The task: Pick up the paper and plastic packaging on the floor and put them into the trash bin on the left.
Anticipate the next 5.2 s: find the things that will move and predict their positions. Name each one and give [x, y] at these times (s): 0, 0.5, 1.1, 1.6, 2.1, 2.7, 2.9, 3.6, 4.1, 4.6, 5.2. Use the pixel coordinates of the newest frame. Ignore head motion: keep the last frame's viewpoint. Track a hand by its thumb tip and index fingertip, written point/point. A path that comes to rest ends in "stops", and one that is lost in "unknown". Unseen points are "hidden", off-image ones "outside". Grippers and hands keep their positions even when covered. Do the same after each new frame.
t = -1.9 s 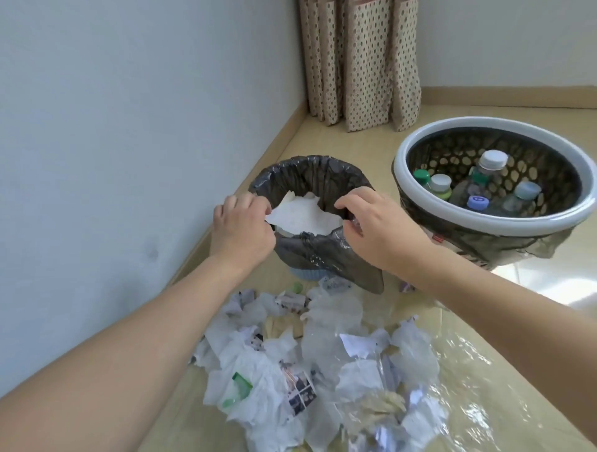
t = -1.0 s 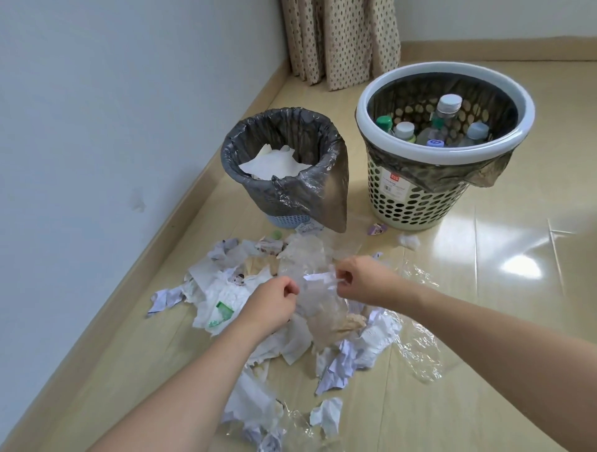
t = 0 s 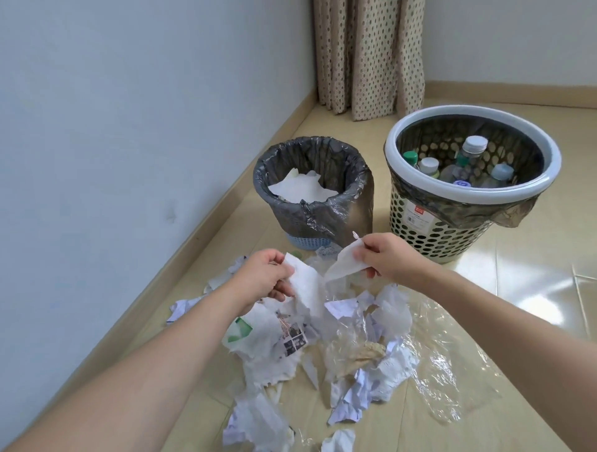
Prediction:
white paper piece: [305, 282] [290, 152] [299, 190] [299, 190] [299, 190] hidden hidden hidden hidden hidden hidden
torn white paper piece: [346, 262] [327, 142] hidden hidden hidden hidden hidden hidden hidden hidden hidden
clear plastic bag: [341, 347] [341, 347] [341, 347] [341, 347] [333, 346] [315, 238] [293, 167] [317, 202] [317, 186] [316, 166] [316, 166]
flat pale lavender paper slip: [341, 308] [341, 308] [341, 308] [341, 308] [331, 314] [348, 215] [329, 158] hidden hidden hidden hidden
left hand: [291, 270]/[288, 270] [270, 140]/[270, 142] [273, 180]/[286, 164] [323, 293]/[326, 293] [309, 292]/[315, 291] [267, 224]/[285, 224] [239, 154]/[258, 151] [303, 205]/[298, 207] [295, 188]/[295, 192] [240, 205]/[247, 189] [221, 328]/[219, 319]
right hand: [358, 249]/[367, 264] [345, 136]/[337, 146] [339, 164]/[328, 166] [383, 301]/[378, 290] [343, 307]/[342, 303] [362, 219]/[351, 217] [344, 161]/[336, 168] [328, 194]/[327, 190] [334, 178]/[333, 180] [283, 195]/[275, 178] [268, 311]/[274, 299]

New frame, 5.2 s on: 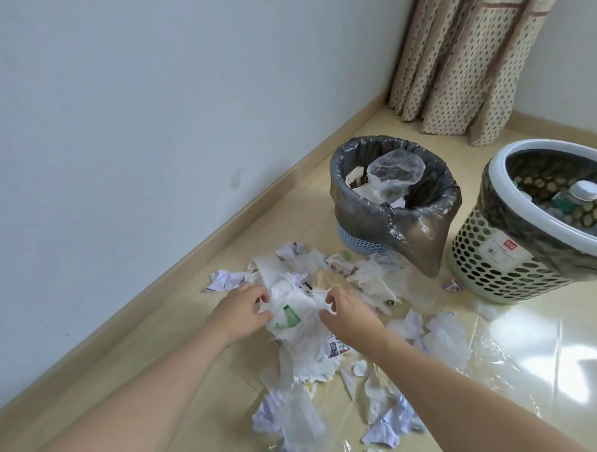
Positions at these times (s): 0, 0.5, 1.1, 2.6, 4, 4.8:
green plastic wrapper: [289, 317] [286, 327] [269, 315] [278, 248] hidden hidden
white tissue sheet: [305, 326] [303, 331] [293, 327] [342, 248] [389, 196] [389, 196]
orange-printed paper scrap: hidden hidden hidden [308, 342] [308, 342] [348, 290]
left hand: [270, 313]/[269, 303] [282, 316]/[285, 313] [261, 311]/[263, 316] [264, 249]/[269, 242] [286, 308]/[289, 303] [283, 304]/[285, 303]
right hand: [322, 309]/[328, 297] [314, 325]/[319, 313] [336, 303]/[334, 313] [356, 223]/[351, 226] [335, 299]/[326, 296] [372, 285]/[372, 290]

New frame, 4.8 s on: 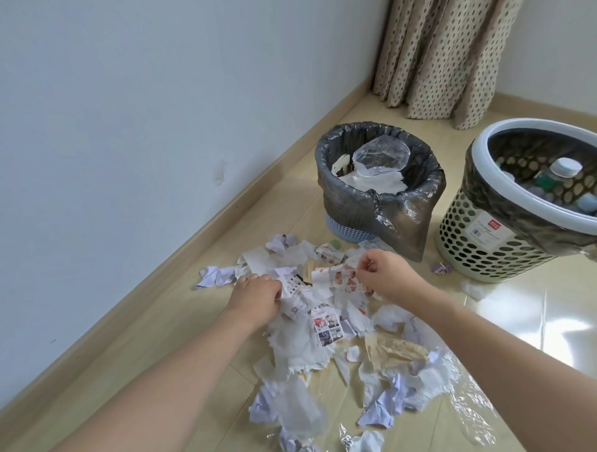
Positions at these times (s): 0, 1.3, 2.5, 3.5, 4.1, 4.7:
small white paper scrap: [274, 282] [366, 146] hidden hidden hidden hidden
orange-printed paper scrap: [338, 278] [401, 163] hidden hidden hidden hidden
narrow white paper scrap: hidden hidden [259, 303] [267, 213] [369, 157] hidden
crumpled white tissue: hidden [310, 287] [289, 286] [347, 238] [398, 155] [373, 168]
left hand: [274, 295]/[276, 294] [349, 147]/[355, 149] [254, 307]/[252, 312] [260, 226]/[259, 223] [350, 157]/[357, 162] [247, 217]/[254, 210]
right hand: [361, 271]/[361, 276] [427, 167]/[420, 176] [303, 304]/[300, 295] [356, 209]/[351, 207] [412, 150]/[396, 145] [343, 195]/[332, 190]

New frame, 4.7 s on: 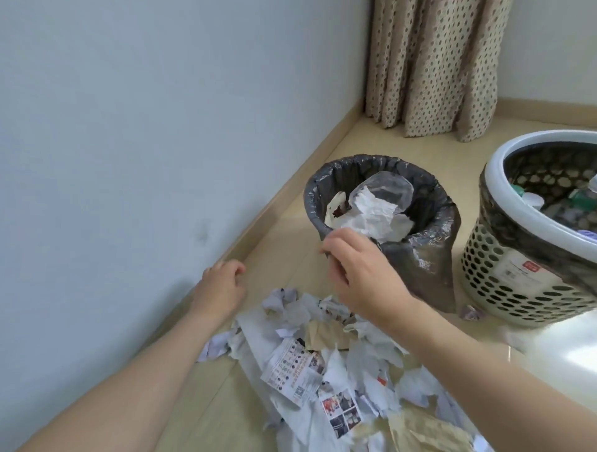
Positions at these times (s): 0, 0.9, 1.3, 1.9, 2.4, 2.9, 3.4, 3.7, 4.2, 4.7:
crumpled lavender paper: [209, 351] [185, 342] [296, 226] hidden hidden hidden hidden hidden hidden hidden
brown paper piece: [326, 336] [323, 323] [386, 272] [387, 249] [387, 233] stops
lavender paper scrap: [222, 342] [222, 342] [222, 342] [222, 342] [222, 342] [218, 353] [246, 235] [359, 185] [362, 230] hidden
thin white tissue scrap: hidden hidden hidden hidden hidden [274, 301] [316, 265] [380, 273] hidden hidden
pale lavender crumpled scrap: hidden hidden hidden hidden hidden [285, 300] [336, 294] [349, 363] stops
left hand: [233, 281]/[242, 270] [183, 343]/[182, 343] [289, 223]/[293, 235] [276, 219]/[288, 195] [224, 356]/[219, 358] [218, 352]/[218, 349] [243, 241]/[249, 245] [347, 183]/[355, 187] [264, 230]/[274, 214] [234, 350]/[231, 346]
right hand: [335, 256]/[322, 251] [312, 317]/[321, 316] [377, 252]/[376, 264] [389, 219]/[379, 205] [269, 316]/[266, 300] [274, 314]/[280, 317] [327, 267]/[328, 269] [383, 272]/[392, 278] [393, 213]/[390, 215] [262, 332]/[271, 321]

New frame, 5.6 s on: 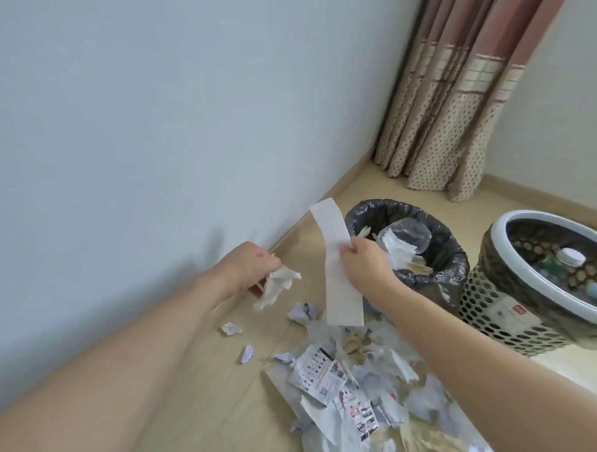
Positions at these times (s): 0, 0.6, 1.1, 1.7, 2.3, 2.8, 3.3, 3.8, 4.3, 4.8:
small twisted white tissue: [276, 285] [401, 245] hidden hidden hidden hidden hidden hidden hidden hidden
long white paper strip: [339, 264] [410, 210] [383, 239] [383, 249] stops
tiny lavender paper wad: [246, 354] hidden hidden hidden hidden [313, 255] hidden hidden hidden hidden
crumpled lavender scrap: [299, 313] [299, 313] [299, 313] [300, 308] [300, 311] [380, 258] [402, 256] stops
tiny off-white paper wad: [230, 329] [230, 329] [230, 329] [230, 329] [230, 329] [230, 329] [230, 329] [230, 329] [249, 321] [267, 299]
small marked lavender scrap: [312, 310] [312, 310] [312, 310] [312, 310] [312, 310] [312, 310] [312, 310] [311, 303] [313, 307] [354, 233]
left hand: [274, 269]/[265, 275] [392, 238]/[388, 240] [358, 225]/[361, 236] [256, 357]/[248, 347] [245, 348]/[248, 345] [315, 251]/[317, 250] [317, 249]/[322, 244] [236, 363]/[233, 340] [242, 325]/[243, 326] [263, 299]/[257, 312]
right hand: [349, 247]/[348, 259] [434, 237]/[421, 218] [395, 253]/[393, 257] [299, 313]/[302, 301] [301, 301]/[307, 312] [391, 253]/[385, 268] [414, 246]/[414, 248] [304, 309]/[311, 304] [313, 302]/[310, 300] [362, 225]/[356, 224]

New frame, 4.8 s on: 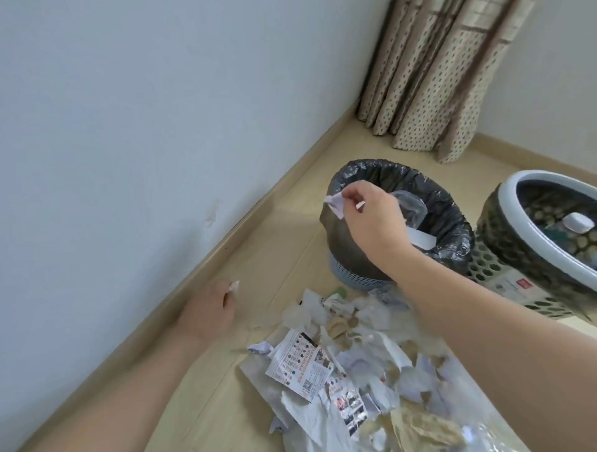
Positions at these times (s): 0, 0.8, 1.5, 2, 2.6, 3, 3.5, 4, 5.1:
small translucent white scrap: [264, 319] [264, 319] [276, 279] [286, 243] hidden hidden hidden hidden hidden
rounded white tissue scrap: [296, 317] [296, 317] [292, 314] [352, 240] hidden hidden hidden hidden hidden
small twisted lavender scrap: [260, 349] [260, 349] [260, 349] [260, 349] [260, 349] [260, 345] [241, 340] [352, 202] hidden
printed leaflet with QR code: [299, 364] [299, 364] [299, 364] [299, 364] [299, 364] [289, 357] [303, 335] [425, 178] [425, 213]
large translucent white sheet: [261, 377] [261, 377] [261, 377] [261, 377] [261, 377] [261, 377] [261, 377] [261, 377] [280, 364]
creased white paper piece: [308, 415] [308, 415] [308, 415] [308, 415] [308, 415] [308, 415] [308, 415] [308, 415] [308, 394]
left hand: [229, 287]/[222, 302] [253, 280]/[256, 270] [249, 308]/[248, 311] [277, 242]/[271, 258] [314, 225]/[322, 225] [259, 351]/[263, 324] [223, 336]/[216, 348] [345, 195]/[327, 220] [269, 369]/[263, 378]
right hand: [349, 193]/[341, 193] [334, 290]/[325, 279] [302, 293]/[296, 297] [369, 229]/[363, 237] [402, 225]/[390, 217] [280, 390]/[297, 350] [309, 329]/[319, 338] [483, 160]/[463, 182] [307, 409]/[321, 374]

